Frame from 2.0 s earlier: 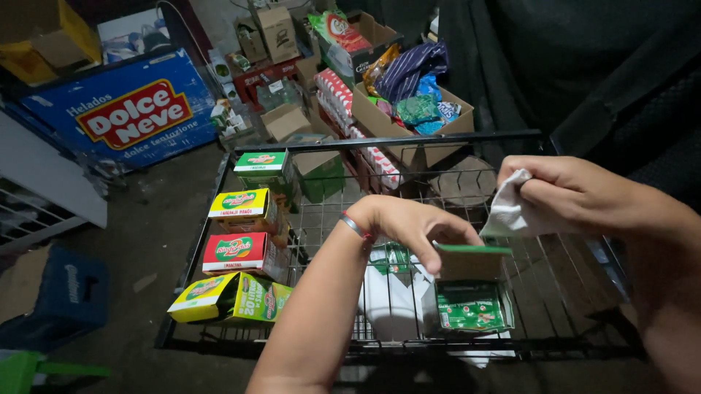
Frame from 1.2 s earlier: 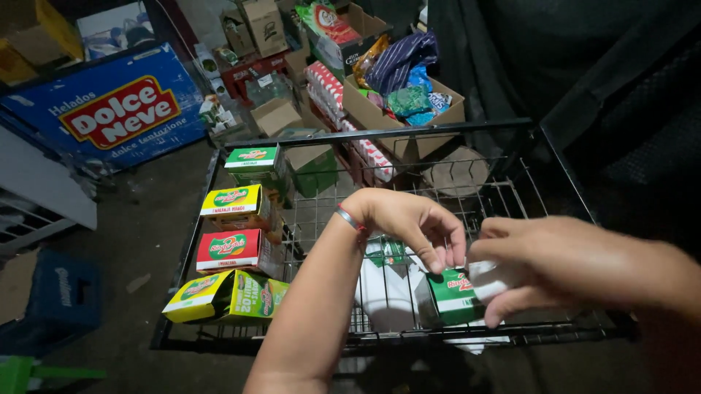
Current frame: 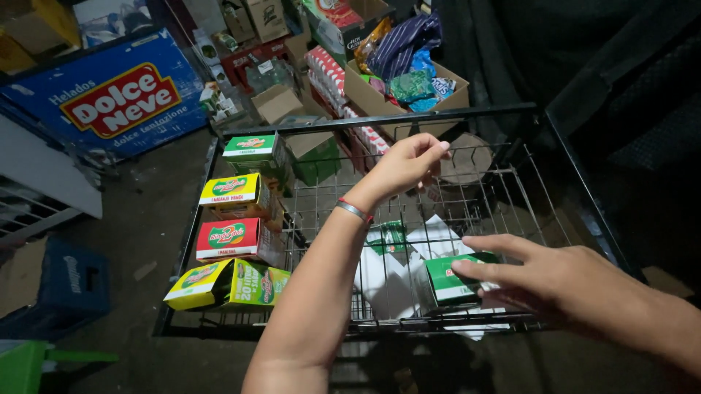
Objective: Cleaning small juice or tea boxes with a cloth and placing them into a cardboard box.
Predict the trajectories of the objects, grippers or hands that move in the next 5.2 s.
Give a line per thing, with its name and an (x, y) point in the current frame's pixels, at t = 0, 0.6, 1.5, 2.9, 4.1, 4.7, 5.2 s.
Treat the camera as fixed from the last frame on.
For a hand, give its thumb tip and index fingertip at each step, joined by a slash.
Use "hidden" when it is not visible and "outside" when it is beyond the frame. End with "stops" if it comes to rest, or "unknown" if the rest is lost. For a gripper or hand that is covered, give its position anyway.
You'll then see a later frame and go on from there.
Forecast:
green juice powder box: (460, 281) (462, 286) (348, 151) (293, 190) stops
green juice powder box: (257, 158) (257, 158) (257, 158) (271, 146) (443, 147) (469, 224) (479, 274)
white cloth: (490, 287) (480, 287) (373, 125) hidden (472, 105) (519, 200) (513, 248)
left hand: (447, 144)/(446, 159) (462, 183)/(450, 178) (472, 197)/(454, 204) (407, 215)/(410, 200) (419, 194)/(394, 161) (460, 247)/(459, 195) (443, 293)/(463, 243)
right hand: (493, 302)/(458, 265) (487, 321)/(472, 270) (379, 159)/(365, 116) (304, 136)/(298, 139) (466, 113)/(467, 94) (496, 231)/(486, 200) (506, 262)/(479, 247)

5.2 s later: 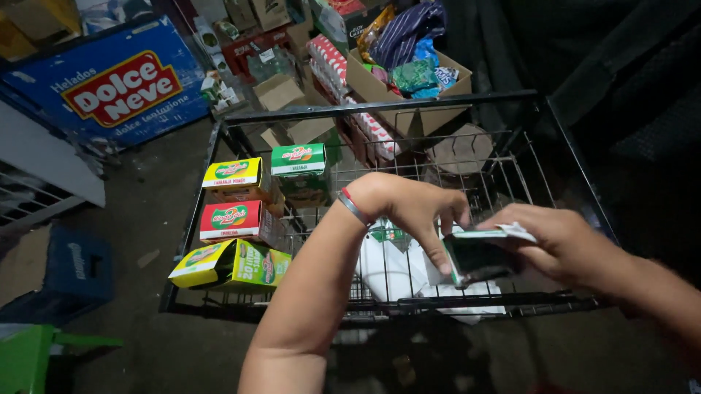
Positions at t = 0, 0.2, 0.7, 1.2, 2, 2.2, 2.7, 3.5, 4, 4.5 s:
green juice powder box: (479, 255) (479, 252) (467, 253) (467, 255) (440, 257) (436, 257) (438, 251) (437, 250) (437, 250) (425, 242)
white cloth: (513, 231) (528, 235) (506, 228) (499, 181) (492, 135) (492, 128) (483, 142) (489, 207) (504, 254) (498, 222)
green and yellow juice sachet: hidden hidden (473, 224) (480, 197) (487, 170) (490, 163) (482, 174) (482, 165) stops
left hand: (444, 272)/(464, 227) (471, 253)/(466, 219) (470, 206)/(471, 221) (442, 226)/(445, 237) (422, 220)/(431, 223) (431, 218)/(439, 225) (430, 207)/(443, 211) (431, 209)/(433, 216) (434, 208)/(434, 216) (434, 210)/(443, 216)
right hand: (505, 245)/(479, 231) (493, 225)/(493, 225) (498, 253)/(494, 207) unknown

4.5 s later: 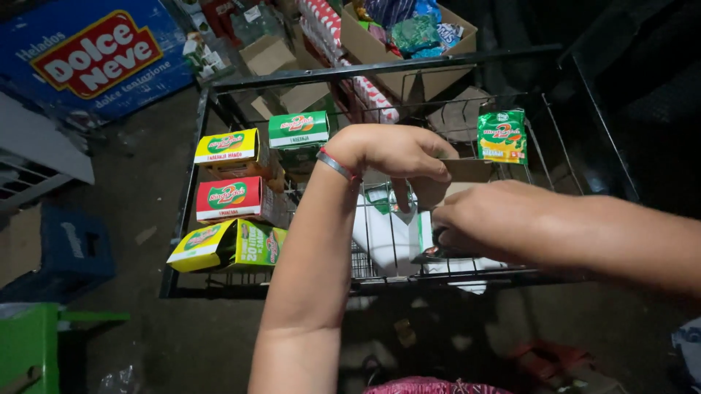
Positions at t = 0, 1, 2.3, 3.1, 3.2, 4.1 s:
green juice powder box: (444, 219) (460, 237) (458, 229) (451, 228) (454, 227) (465, 232)
green and yellow juice sachet: hidden (497, 193) (466, 143) stops
left hand: (450, 183)/(458, 189) (451, 185)/(451, 188) (448, 191)/(440, 195) (451, 195)/(445, 197) (450, 196)/(442, 198) (428, 217)/(450, 215)
right hand: (454, 239)/(453, 237) (523, 147)/(518, 149) (465, 100)/(475, 93) (460, 255)/(478, 249) (469, 257)/(484, 247) (415, 125)/(417, 112)

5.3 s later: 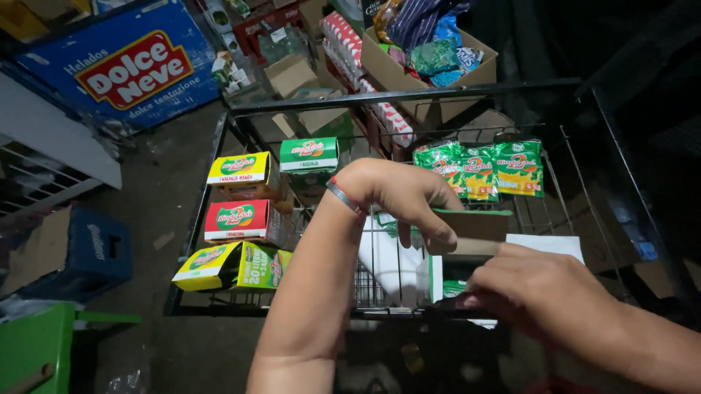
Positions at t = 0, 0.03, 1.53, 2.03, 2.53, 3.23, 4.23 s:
green juice powder box: (460, 268) (458, 268) (471, 258) (471, 258) (492, 260) (468, 260) (469, 261)
green and yellow juice sachet: hidden hidden hidden hidden hidden outside (514, 162)
left hand: (449, 241)/(447, 247) (451, 241)/(446, 246) (432, 204)/(432, 199) (457, 282)/(453, 288) (464, 280)/(459, 291) (513, 113)/(498, 115) (498, 148)/(499, 149)
right hand: (468, 300)/(478, 300) (468, 301)/(476, 300) (396, 150)/(398, 139) (483, 196)/(492, 190) (519, 288)/(502, 272) (493, 300)/(487, 289) (548, 277)/(538, 271)

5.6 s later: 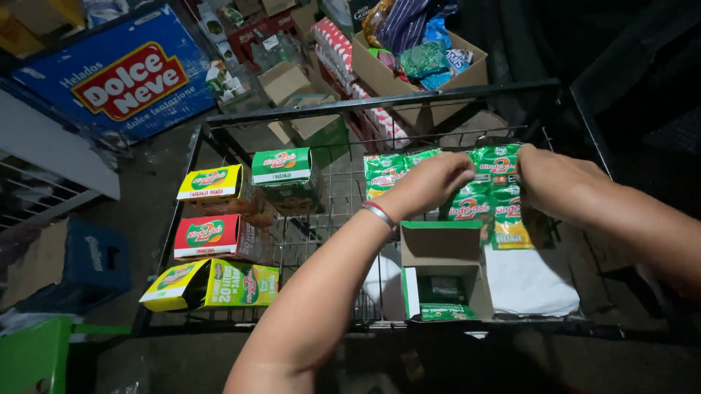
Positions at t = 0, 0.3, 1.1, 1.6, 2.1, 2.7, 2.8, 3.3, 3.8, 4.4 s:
green juice powder box: (442, 279) (442, 279) (452, 290) (442, 270) (432, 269) (428, 272) (424, 267) (418, 265) (419, 263) (412, 273)
green and yellow juice sachet: (469, 206) (432, 196) stops
green and yellow juice sachet: (512, 217) (508, 215) (482, 204) stops
green and yellow juice sachet: hidden hidden hidden hidden (504, 196) (493, 190) stops
left hand: (472, 172)/(470, 174) (450, 159)/(450, 153) (417, 156)/(424, 143) (434, 243)/(447, 244) (400, 242)/(398, 242) (397, 241)/(403, 246) (398, 237)/(402, 242) (402, 238)/(402, 241) (403, 239)/(401, 241) (398, 246)/(400, 245)
right hand: (521, 199)/(528, 172) (508, 165)/(517, 159) (499, 321)/(475, 314) (487, 303)/(454, 293) (571, 155)/(558, 146) (481, 154)/(491, 151) (476, 155)/(491, 151) (429, 308)/(438, 296) (447, 301)/(433, 296) (445, 303)/(436, 278)

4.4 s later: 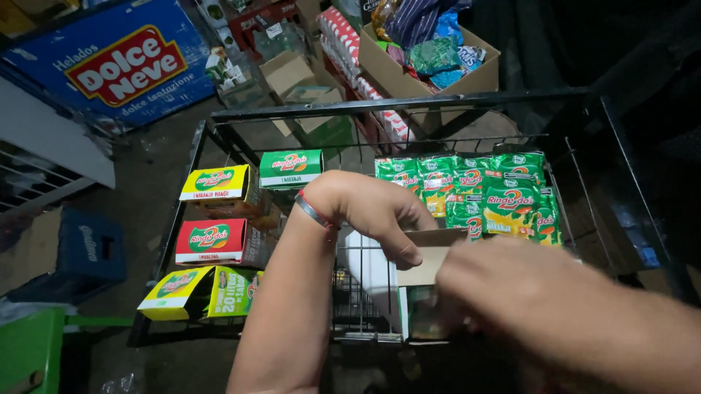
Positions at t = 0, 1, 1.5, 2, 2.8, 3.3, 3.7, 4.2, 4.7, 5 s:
green juice powder box: (429, 293) (438, 300) (437, 293) (441, 291) (447, 299) (448, 297) (450, 285) (455, 301) stops
green and yellow juice sachet: (436, 312) (464, 194) stops
green and yellow juice sachet: hidden hidden hidden hidden hidden hidden (447, 298) (447, 190) (451, 159) (434, 189)
left hand: (414, 264)/(416, 262) (419, 263)/(422, 268) (417, 259)/(410, 262) (429, 257)/(427, 263) (441, 264)/(439, 272) (445, 263)/(434, 265) (434, 252)/(425, 253) (423, 252)/(462, 225) (441, 168)/(438, 163) (412, 214)/(401, 207)
right hand: (465, 328)/(457, 302) (453, 144)/(456, 139) (446, 340)/(462, 320) (464, 319)/(446, 316) (453, 332)/(446, 338) (459, 332)/(451, 337) (484, 316)/(480, 310) (504, 153)/(497, 163) (471, 143)/(462, 126) (438, 161)/(442, 159)

